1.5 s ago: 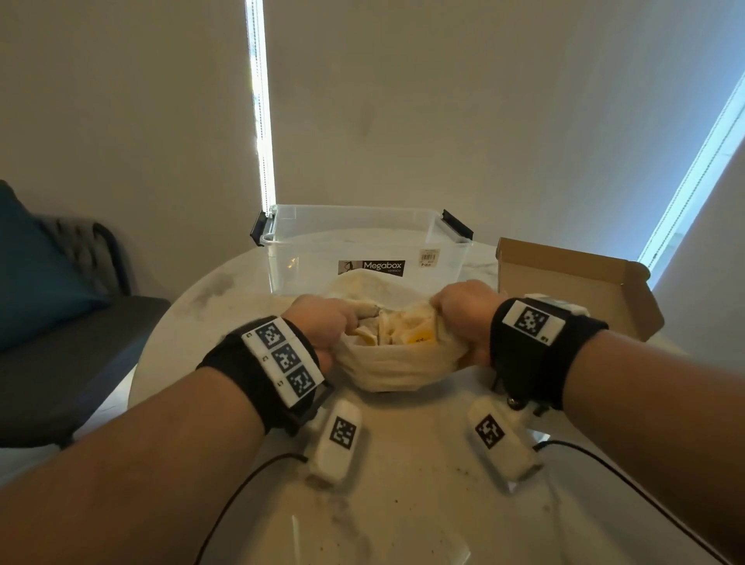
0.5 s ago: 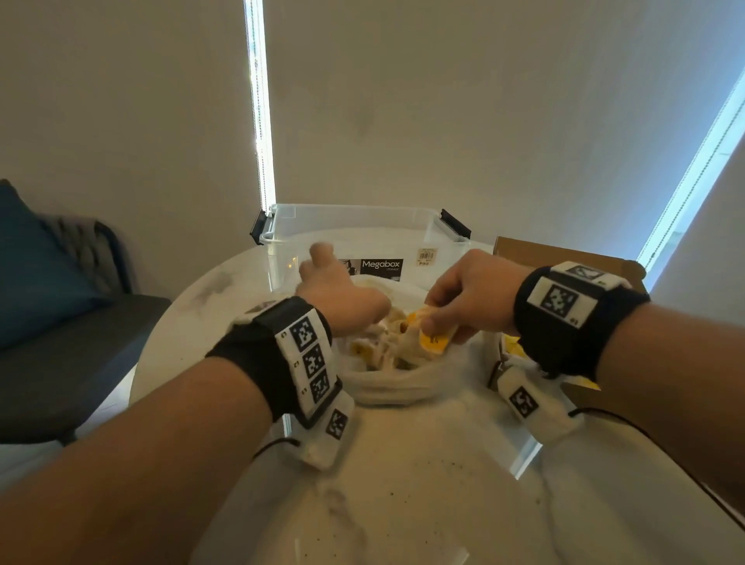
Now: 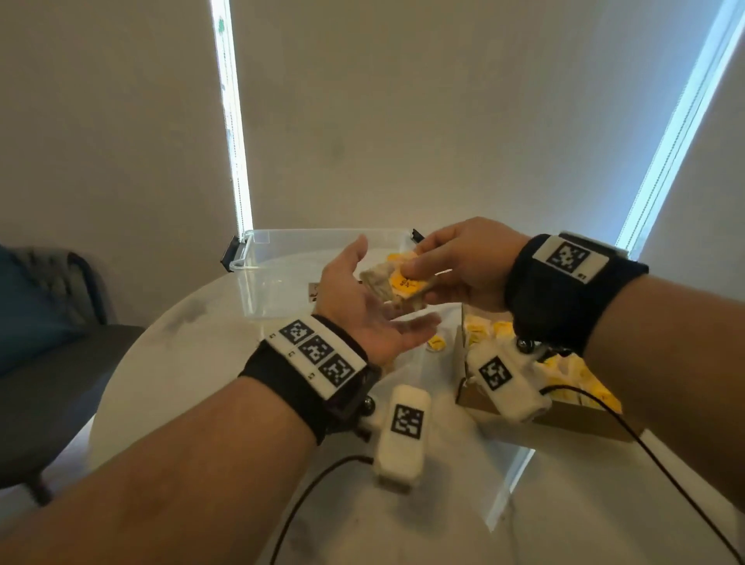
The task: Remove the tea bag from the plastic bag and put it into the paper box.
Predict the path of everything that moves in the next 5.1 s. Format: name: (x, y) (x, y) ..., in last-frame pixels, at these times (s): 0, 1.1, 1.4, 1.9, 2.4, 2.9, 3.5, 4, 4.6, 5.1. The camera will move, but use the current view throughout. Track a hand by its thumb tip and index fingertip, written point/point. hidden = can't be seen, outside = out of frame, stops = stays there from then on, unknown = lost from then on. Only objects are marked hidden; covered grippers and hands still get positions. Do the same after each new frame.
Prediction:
handful of tea bags: (393, 281) (462, 312) (477, 324) (467, 369) (479, 378) (512, 376) (486, 376) (487, 354) (506, 366) (511, 375)
tea bag with yellow tag: hidden (496, 283) (513, 268) (530, 328) (510, 344) hidden hidden hidden hidden hidden
tea bag with yellow tag: hidden hidden hidden hidden hidden (513, 330) (498, 329) (468, 309) (490, 313) (488, 319)
left hand: (377, 240)/(423, 270) (449, 279)/(489, 291) (486, 290)/(506, 304) (487, 344)/(488, 350) (499, 349)/(504, 358) (546, 357)/(538, 358) (529, 364)/(526, 350) (504, 314)/(514, 340) (524, 328)/(525, 351) (541, 336)/(539, 358)
right hand: (401, 270)/(402, 266) (491, 260)/(489, 266) (517, 250)/(515, 253) (532, 327)/(528, 324) (510, 346)/(525, 337) (503, 322)/(511, 324) (552, 200)/(544, 207) (522, 254)/(520, 249) (490, 308)/(490, 299) (482, 319)/(469, 299)

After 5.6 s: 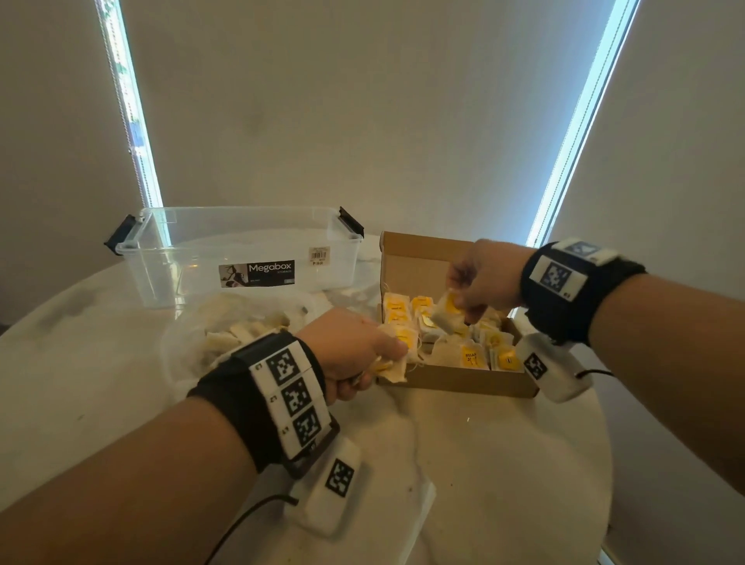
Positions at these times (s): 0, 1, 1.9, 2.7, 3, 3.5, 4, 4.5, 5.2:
handful of tea bags: (390, 367) (391, 372) (387, 323) (383, 328) (384, 330) (397, 324) (397, 326) (390, 318) hidden
tea bag with yellow tag: (449, 311) (451, 333) hidden hidden hidden hidden hidden hidden hidden
tea bag with yellow tag: hidden hidden (411, 312) (450, 301) (445, 352) (447, 351) (447, 351) (447, 351) hidden
tea bag with yellow tag: hidden hidden hidden hidden hidden hidden (410, 302) (400, 292) (451, 341)
left hand: (406, 348)/(396, 354) (404, 353)/(390, 363) (393, 286)/(416, 311) (400, 312)/(403, 314) (392, 308)/(400, 317) (389, 305)/(420, 318) (405, 291)/(419, 305) (399, 307)/(415, 307) (410, 345)/(403, 355)
right hand: (451, 302)/(449, 298) (446, 328)/(439, 324) (393, 289)/(406, 305) (447, 304)/(448, 296) (439, 343)/(444, 337) (410, 275)/(427, 286) (417, 307)/(419, 291) (406, 275)/(408, 275) (455, 329)/(444, 331)

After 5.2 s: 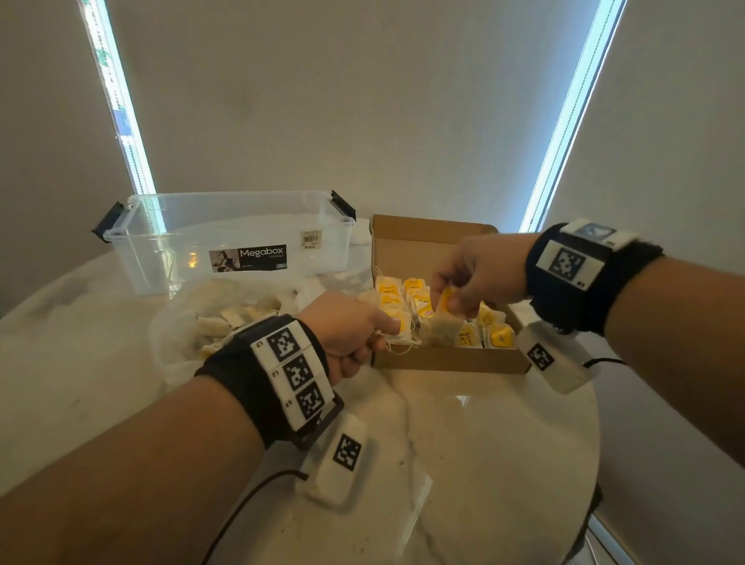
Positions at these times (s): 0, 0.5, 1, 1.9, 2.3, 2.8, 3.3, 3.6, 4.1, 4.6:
handful of tea bags: hidden hidden (392, 304) (411, 299) hidden hidden hidden hidden hidden hidden
tea bag with yellow tag: hidden hidden hidden (435, 260) (454, 263) (444, 291) stops
tea bag with yellow tag: hidden hidden hidden hidden hidden hidden (386, 294) (407, 301) (398, 312) (417, 316)
left hand: (400, 325)/(393, 335) (396, 331)/(387, 340) (388, 280)/(411, 302) (440, 265)/(436, 274) (415, 319)/(419, 327) (399, 330)/(400, 340) (383, 272)/(418, 278) (410, 286)/(439, 279) (400, 269)/(432, 288) (421, 299)/(453, 274)
right hand: (445, 308)/(435, 310) (426, 337)/(428, 318) (409, 267)/(414, 254) (442, 251)/(444, 253) (456, 258)/(458, 256) (444, 287)/(448, 285) (433, 254)/(442, 253) (404, 281)/(410, 275) (444, 214)/(457, 211) (418, 293)/(423, 285)

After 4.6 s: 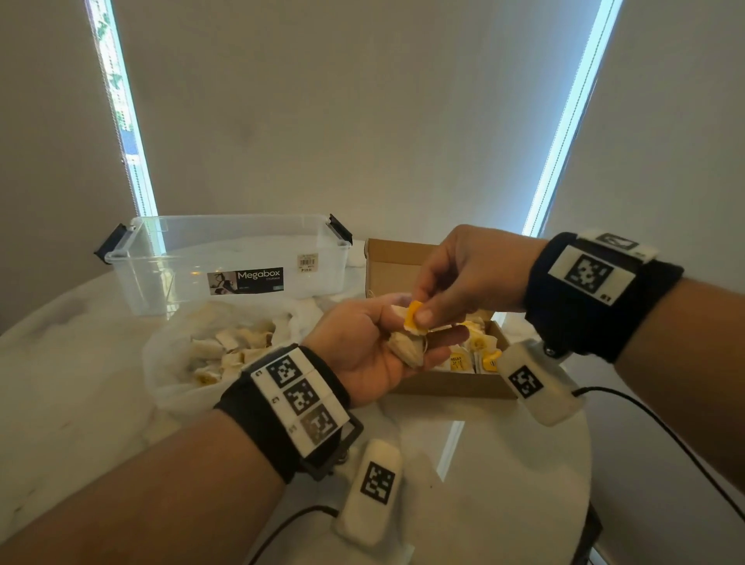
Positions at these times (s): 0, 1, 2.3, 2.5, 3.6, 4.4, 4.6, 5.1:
tea bag with yellow tag: (407, 343) (405, 298) (433, 316) (436, 318) (444, 322) stops
tea bag with yellow tag: (337, 322) (337, 322) (337, 322) (337, 322) hidden (419, 260) (452, 248) (468, 317)
left hand: (411, 326)/(444, 301) (398, 307)/(414, 312) (436, 366)/(420, 373) (438, 369)/(420, 372) (359, 304)/(349, 312) (410, 255)/(410, 245) (448, 241)/(440, 231) (398, 364)/(390, 352)
right hand: (408, 320)/(412, 312) (419, 262)/(415, 266) unknown

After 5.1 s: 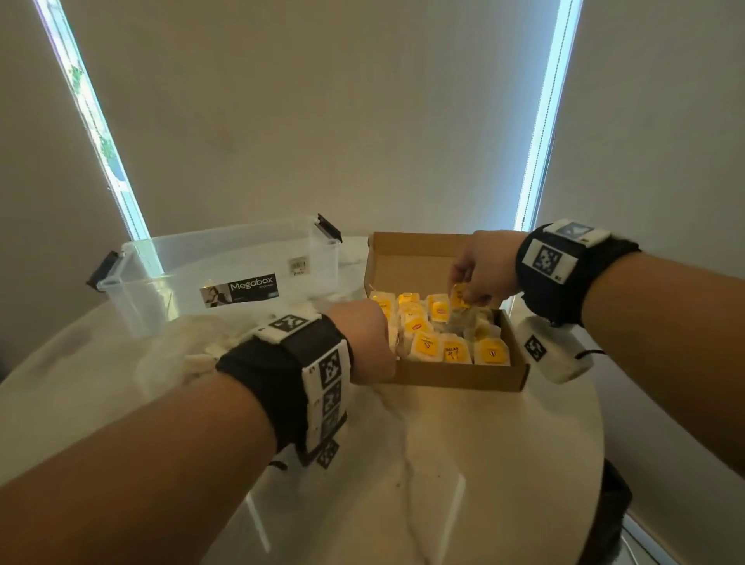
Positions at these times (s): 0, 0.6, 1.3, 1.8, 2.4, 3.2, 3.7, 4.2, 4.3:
white plastic bag: (198, 350) (198, 350) (198, 350) (221, 375) (227, 378) (219, 367) (215, 361) stops
tea bag with yellow tag: (462, 301) (436, 312) hidden hidden hidden hidden hidden hidden hidden
handful of tea bags: hidden hidden hidden hidden (243, 377) (231, 236) (325, 300) (365, 305) (368, 308)
left hand: (394, 356)/(387, 346) (402, 368)/(389, 360) (177, 349)/(139, 354) (182, 395)/(176, 388) (176, 385)/(186, 373) (201, 243)/(264, 292) (292, 254)/(350, 265) (329, 271)/(379, 276) (332, 273)/(380, 279)
right hand: (459, 297)/(449, 294) (439, 324)/(446, 312) (231, 329)/(269, 313) (293, 348)/(291, 348) (236, 403)/(217, 344) (223, 253)/(217, 239) (300, 275)/(322, 284) (373, 298)/(345, 293) (373, 302)/(344, 297)

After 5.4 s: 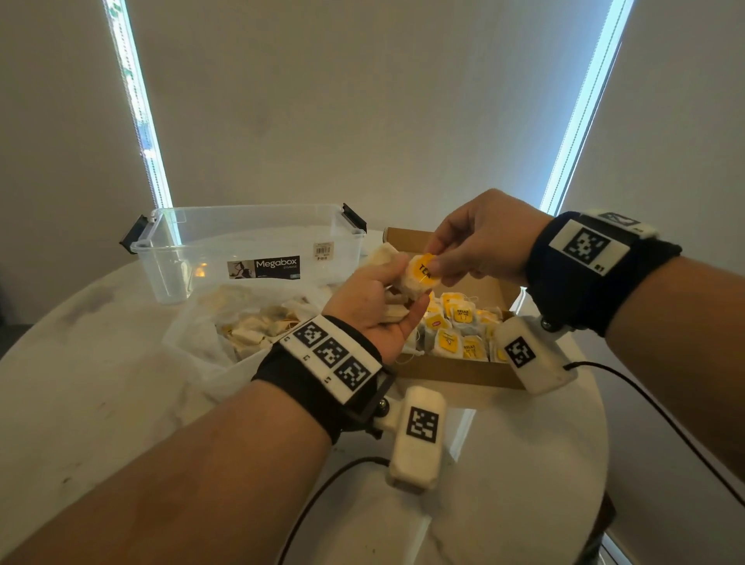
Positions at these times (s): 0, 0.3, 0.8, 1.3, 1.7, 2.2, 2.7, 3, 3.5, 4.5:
handful of tea bags: (391, 297) (396, 306) (377, 289) (394, 331) (412, 324) (411, 331) (398, 341) (411, 337) (423, 327) (434, 313)
tea bag with yellow tag: (420, 274) (442, 256) (487, 311) (472, 329) hidden hidden hidden hidden hidden hidden
tea bag with yellow tag: hidden (394, 271) (376, 273) (398, 317) (427, 298) (458, 283) (477, 336) stops
left hand: (408, 258)/(417, 264) (402, 275)/(424, 285) (384, 280)/(398, 287) (399, 320)/(411, 336) (413, 295)/(424, 322) (415, 280)/(417, 319) (405, 325)/(425, 333) (415, 333)/(440, 327) (418, 292)/(451, 312) (437, 305)/(450, 310)
right hand: (422, 267)/(428, 259) (450, 245)/(442, 243) (483, 306)/(475, 303) (466, 330)/(470, 321) (439, 272)/(438, 268) (454, 273)/(453, 272) (475, 331)/(473, 326) (458, 324)/(473, 316) (421, 311)/(427, 312) (435, 292)/(431, 282)

